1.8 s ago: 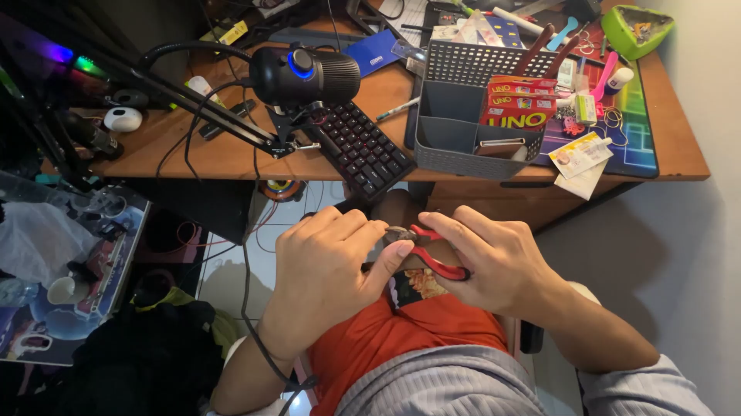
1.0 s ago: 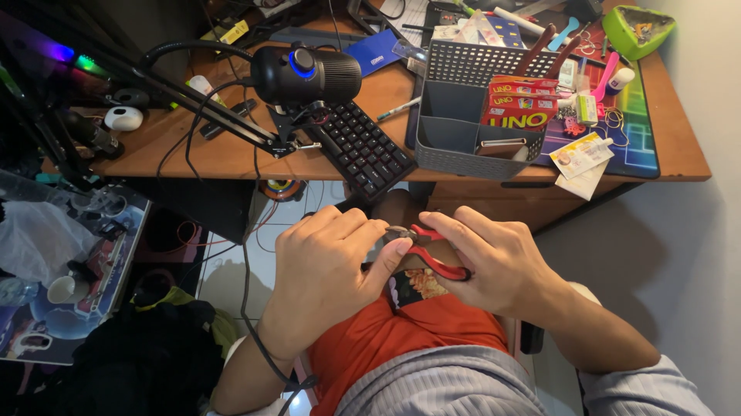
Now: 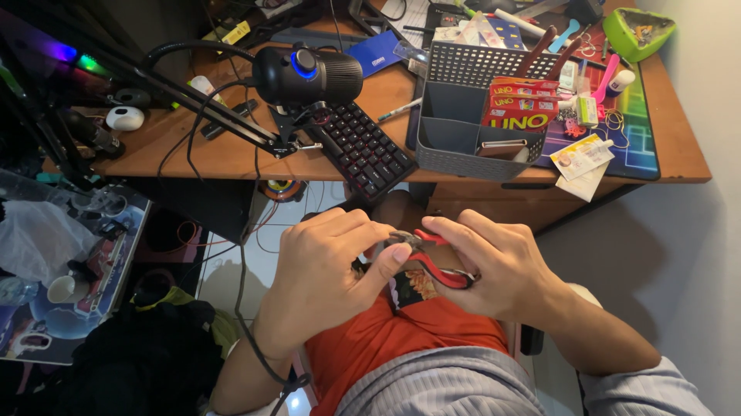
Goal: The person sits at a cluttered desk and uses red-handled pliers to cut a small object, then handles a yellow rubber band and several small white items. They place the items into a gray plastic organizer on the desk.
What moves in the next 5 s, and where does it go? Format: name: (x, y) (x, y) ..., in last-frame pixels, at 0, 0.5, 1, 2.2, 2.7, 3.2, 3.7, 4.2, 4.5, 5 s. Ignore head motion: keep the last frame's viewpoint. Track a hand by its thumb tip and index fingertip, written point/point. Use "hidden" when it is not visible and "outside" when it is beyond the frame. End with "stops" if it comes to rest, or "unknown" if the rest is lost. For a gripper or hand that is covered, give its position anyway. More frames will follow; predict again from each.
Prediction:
red-handled cutting pliers: (426, 252) (456, 260) (461, 248) (418, 231) (427, 232) (435, 225) (444, 229) (474, 228) (477, 232) (471, 241)
left hand: (404, 246)/(395, 242) (402, 253)/(410, 231) (433, 265)/(428, 249) (448, 272)/(429, 224) (448, 279)/(421, 222) (425, 270)/(422, 204) (453, 294)/(451, 247) (453, 275)/(445, 216) (461, 282)/(444, 220) (462, 291)/(438, 219)
right hand: (422, 266)/(427, 223) (424, 285)/(452, 232) (426, 274)/(454, 248) (422, 276)/(439, 210) (419, 294)/(431, 256) (451, 291)/(440, 238) (455, 279)/(449, 222) (453, 259)/(452, 218) (456, 267)/(453, 217) (451, 277)/(448, 230)

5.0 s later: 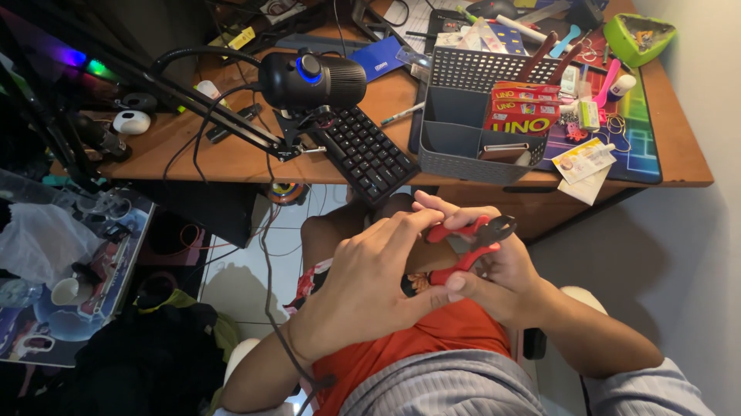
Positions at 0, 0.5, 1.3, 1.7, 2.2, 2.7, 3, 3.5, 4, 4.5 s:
red-handled cutting pliers: (471, 242) (458, 257) (460, 266) (424, 236) (435, 256) (438, 251) (447, 265) (483, 227) (486, 247) (484, 247)
left hand: (463, 290)/(439, 220) (444, 287)/(434, 236) (454, 285)/(435, 241) (439, 250)/(404, 214) (453, 276)/(423, 227) (446, 270)/(427, 226) (455, 276)/(442, 237) (451, 271)/(437, 223) (448, 266)/(432, 236) (483, 267)/(460, 207)
right hand: (451, 277)/(448, 230) (439, 291)/(430, 237) (454, 299)/(435, 243) (444, 259)/(458, 196) (435, 263)/(428, 215) (418, 285)/(421, 217) (419, 270)/(424, 210) (504, 223)/(464, 228) (533, 226)/(467, 252) (538, 261)/(454, 242)

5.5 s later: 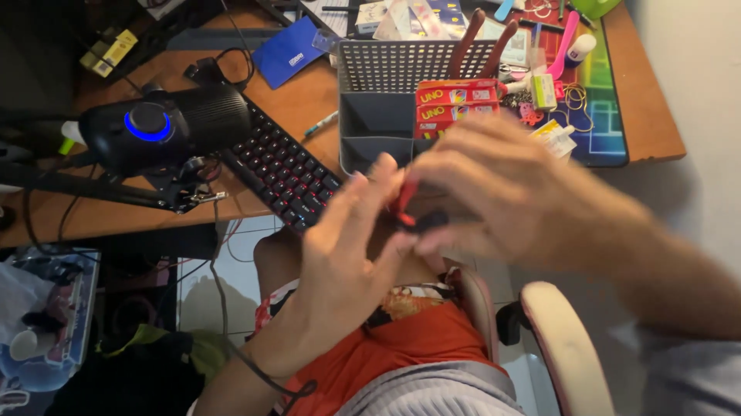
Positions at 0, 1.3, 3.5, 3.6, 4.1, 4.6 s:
left hand: (410, 226)/(381, 165) (350, 181)/(358, 189) outside/(380, 342) (309, 407)/(344, 331) (327, 351)/(347, 329) (384, 316)/(394, 306)
right hand: (417, 255)/(410, 184) (439, 58)/(458, 57) outside/(374, 402) outside/(347, 369) (380, 395)/(341, 363) (475, 300)/(444, 299)

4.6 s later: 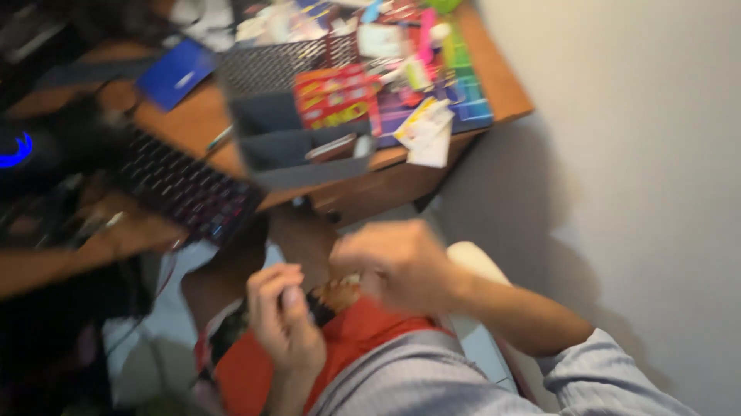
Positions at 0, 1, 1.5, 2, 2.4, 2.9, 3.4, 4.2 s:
yellow rubber bands: (438, 83) (440, 75) (357, 239) (261, 291) (237, 319) (237, 316) (248, 317) (254, 318)
left hand: (289, 291)/(302, 282) (347, 272)/(351, 276) (316, 320)/(293, 244) (248, 340)/(271, 342) (207, 350)/(223, 372) (213, 348)/(222, 337) (242, 347)/(250, 341) (242, 347)/(269, 319)
right hand: (369, 255)/(340, 259) (454, 48)/(458, 47) (375, 198)/(382, 214) (269, 273)/(290, 290) (228, 318)/(253, 320) (227, 315)/(247, 309) (243, 325)/(253, 318) (223, 347)/(240, 345)

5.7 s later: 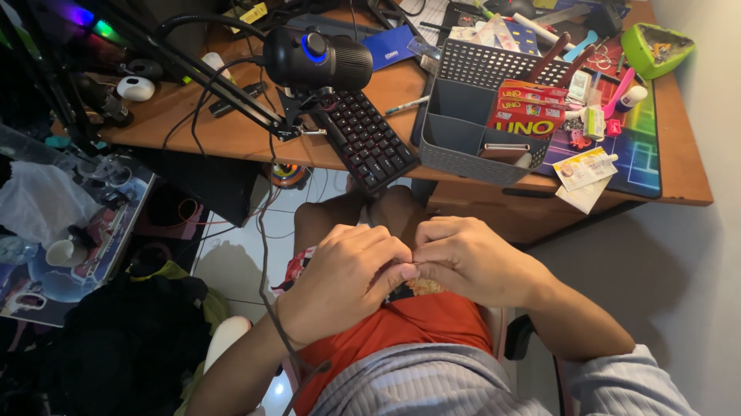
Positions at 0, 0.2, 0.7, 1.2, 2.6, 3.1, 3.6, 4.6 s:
yellow rubber bands: hidden (415, 255) (413, 256) (413, 252) (409, 234) (411, 233) (448, 210) (404, 254)
left hand: (412, 268)/(407, 268) (407, 269)/(404, 266) (408, 262)/(406, 262) (408, 259)/(409, 253) (399, 246)/(401, 260) (394, 238)/(399, 245) (395, 242)/(399, 226) (393, 253)/(402, 243)
right hand: (411, 266)/(417, 274) (415, 256)/(416, 266) (404, 267)/(413, 261) (408, 262)/(424, 272) (414, 243)/(414, 252) (417, 239)/(421, 251) (448, 220)/(445, 240) (410, 260)/(423, 270)

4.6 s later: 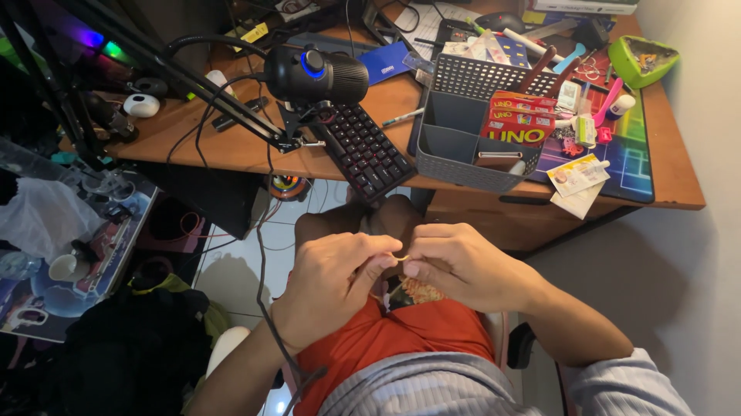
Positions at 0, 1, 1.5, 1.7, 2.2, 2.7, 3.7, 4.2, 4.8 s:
yellow rubber bands: (401, 259) (416, 244) (407, 256) (408, 258) (417, 252) (415, 258) (421, 256) (428, 242) (428, 233)
left hand: (389, 257)/(398, 247) (407, 262)/(403, 280) (401, 258)/(403, 272) (405, 259)/(404, 271) (406, 265)/(412, 265) (409, 265)/(415, 274) (414, 273)/(424, 268) (409, 263)/(409, 271) (402, 256)/(401, 265)
right hand: (407, 264)/(420, 275) (428, 241)/(425, 256) (408, 254)/(415, 272) (411, 250)/(413, 266) (429, 235)/(426, 252) (427, 243)/(426, 259) (434, 250)/(432, 260) (452, 227)/(450, 241) (461, 203)/(456, 220)

